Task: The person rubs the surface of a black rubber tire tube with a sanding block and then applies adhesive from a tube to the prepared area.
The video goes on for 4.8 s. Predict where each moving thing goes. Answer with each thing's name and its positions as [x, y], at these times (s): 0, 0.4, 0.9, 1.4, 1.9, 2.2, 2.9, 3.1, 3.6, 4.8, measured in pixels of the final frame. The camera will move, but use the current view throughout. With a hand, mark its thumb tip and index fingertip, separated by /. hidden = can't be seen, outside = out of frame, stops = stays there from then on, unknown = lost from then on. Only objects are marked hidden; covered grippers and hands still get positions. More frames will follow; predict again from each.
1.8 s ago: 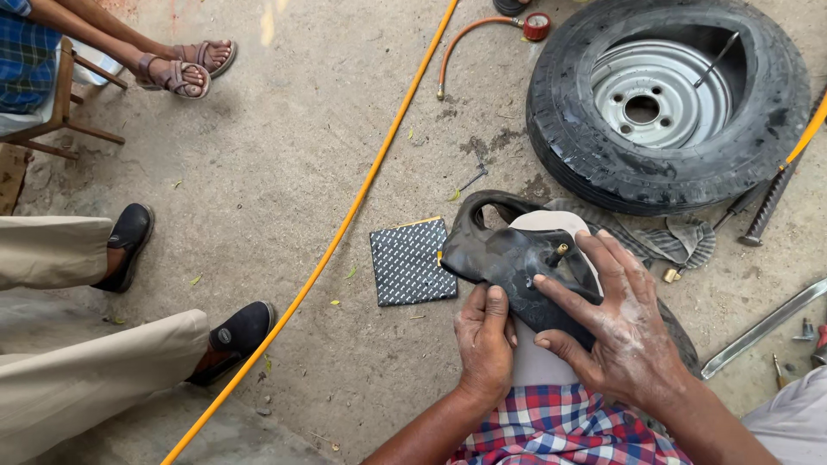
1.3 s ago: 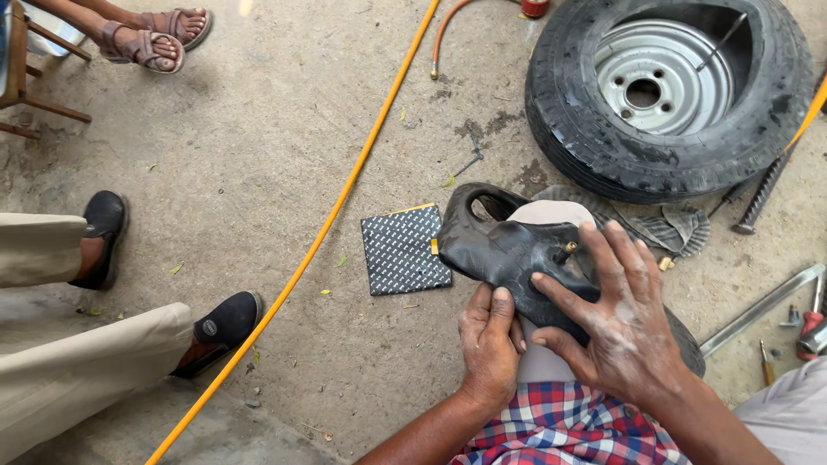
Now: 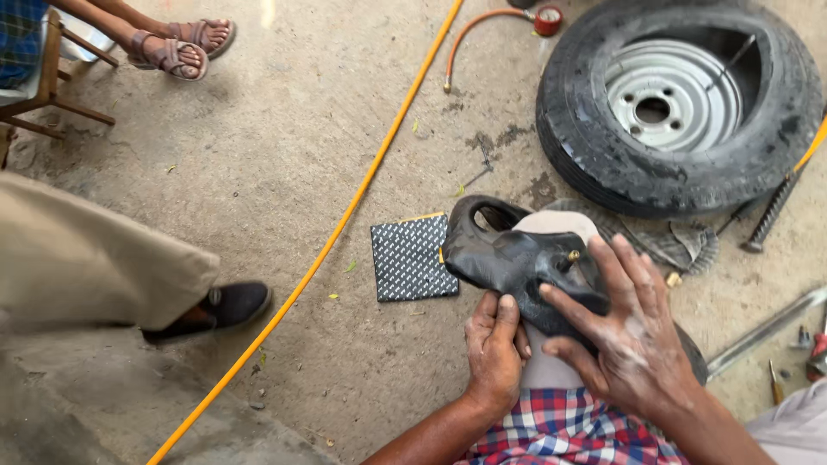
right hand: [541, 340]/[542, 288] [543, 343]/[546, 292] [539, 341]/[541, 289] [540, 337]/[543, 285] [539, 337]/[541, 292] [538, 335]/[537, 292] [546, 344]/[551, 300] [544, 345]/[549, 303] [535, 338]/[536, 294] [542, 342]/[546, 305]

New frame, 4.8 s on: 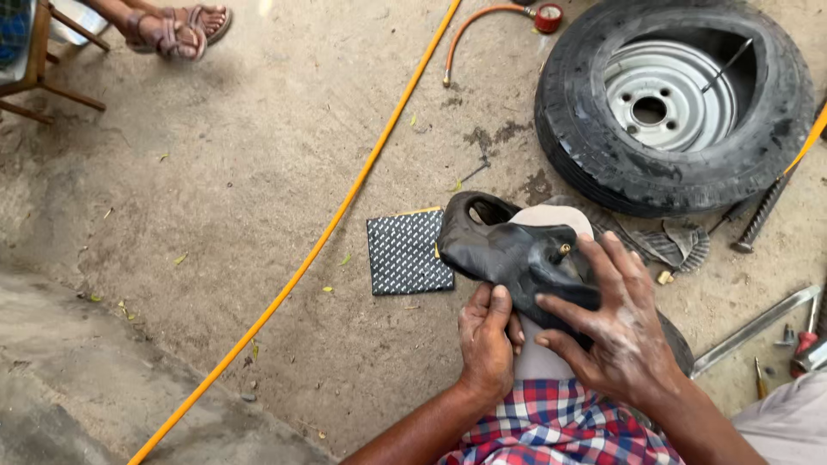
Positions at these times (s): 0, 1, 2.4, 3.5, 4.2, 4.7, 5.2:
round tire repair patch: hidden hidden [599, 313] [601, 315] [625, 317] [630, 319] [625, 328]
small blue backing film scrap: hidden hidden hidden hidden [642, 307] [666, 326] [690, 345]
left hand: [502, 285]/[521, 297] [507, 251]/[513, 267] [584, 312]/[593, 302] [588, 318]/[583, 284] [605, 318]/[611, 283] [630, 326]/[624, 293] [611, 322]/[611, 289]
right hand: [543, 343]/[549, 305] [584, 281]/[608, 242] [610, 330]/[627, 293] [604, 331]/[638, 299] [662, 307]/[680, 275] [645, 325]/[656, 287] [634, 323]/[640, 294]

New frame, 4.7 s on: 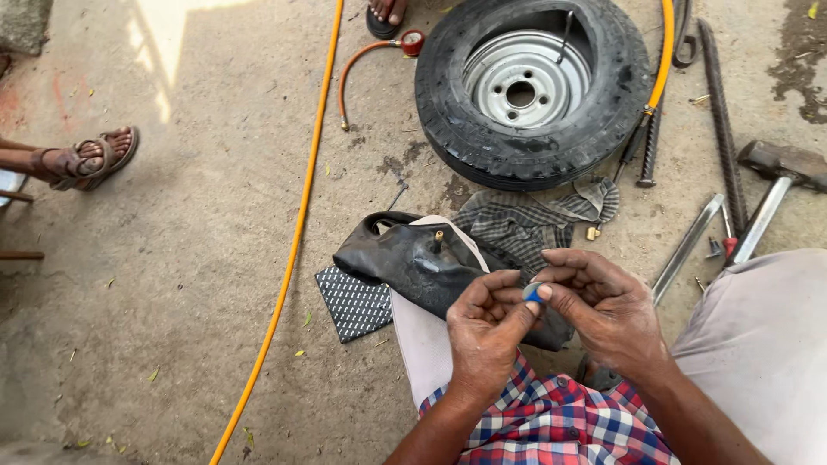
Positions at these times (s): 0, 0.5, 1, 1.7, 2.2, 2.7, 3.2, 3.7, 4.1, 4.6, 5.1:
black rubber inner tube: [433, 267] [433, 267] [433, 267] [433, 267] [433, 267] [444, 268] [450, 267] [432, 264] [424, 258] stops
round tire repair patch: [534, 293] [530, 304] [532, 298] [530, 302] [522, 312] [509, 337] [509, 298] [472, 272] [460, 273] stops
small blue backing film scrap: [581, 280] [607, 288] [634, 296] stops
larger blue backing film piece: [535, 297] [532, 307] [537, 296] [749, 218] hidden hidden hidden hidden hidden hidden hidden
left hand: [532, 301]/[520, 272] [516, 304]/[509, 273] [520, 303]/[515, 278] [510, 298]/[506, 277] [488, 310]/[489, 300] [417, 263]/[436, 262] [413, 275]/[443, 264] [418, 271]/[458, 267] [419, 267]/[461, 264] stops
right hand: [549, 293]/[546, 255] [535, 297]/[528, 269] [547, 311]/[548, 276] [592, 304]/[599, 283] [542, 316]/[539, 290] [528, 334]/[518, 293] [522, 294]/[516, 258] [483, 267]/[484, 234] [473, 265]/[475, 234] stops

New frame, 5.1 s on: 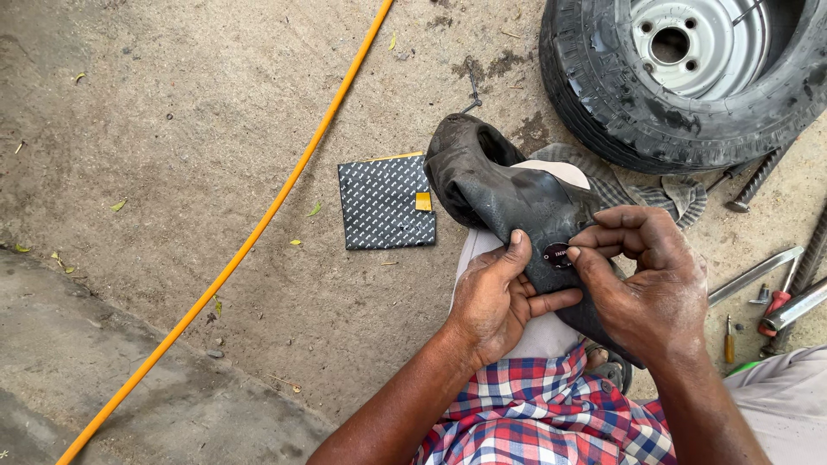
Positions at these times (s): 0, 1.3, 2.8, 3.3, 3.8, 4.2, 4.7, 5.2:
black rubber inner tube: [534, 226] [557, 229] [552, 218] [554, 224] [544, 219] [541, 215] [543, 203] [554, 233]
round tire repair patch: [558, 256] [542, 246] [535, 223] [547, 232] hidden hidden hidden [544, 223]
left hand: [515, 230]/[557, 245] [533, 233]/[546, 238] [512, 207]/[509, 204] [527, 216]/[512, 203] [532, 230]/[508, 201] [535, 228]/[511, 199] [529, 220]/[508, 191] [528, 219]/[516, 203]
right hand: [580, 254]/[602, 222] [555, 245]/[602, 192] [531, 207]/[609, 146] [562, 231]/[612, 153] [557, 220]/[619, 150] [559, 219]/[612, 150] [552, 205]/[607, 132] [554, 235]/[600, 140]

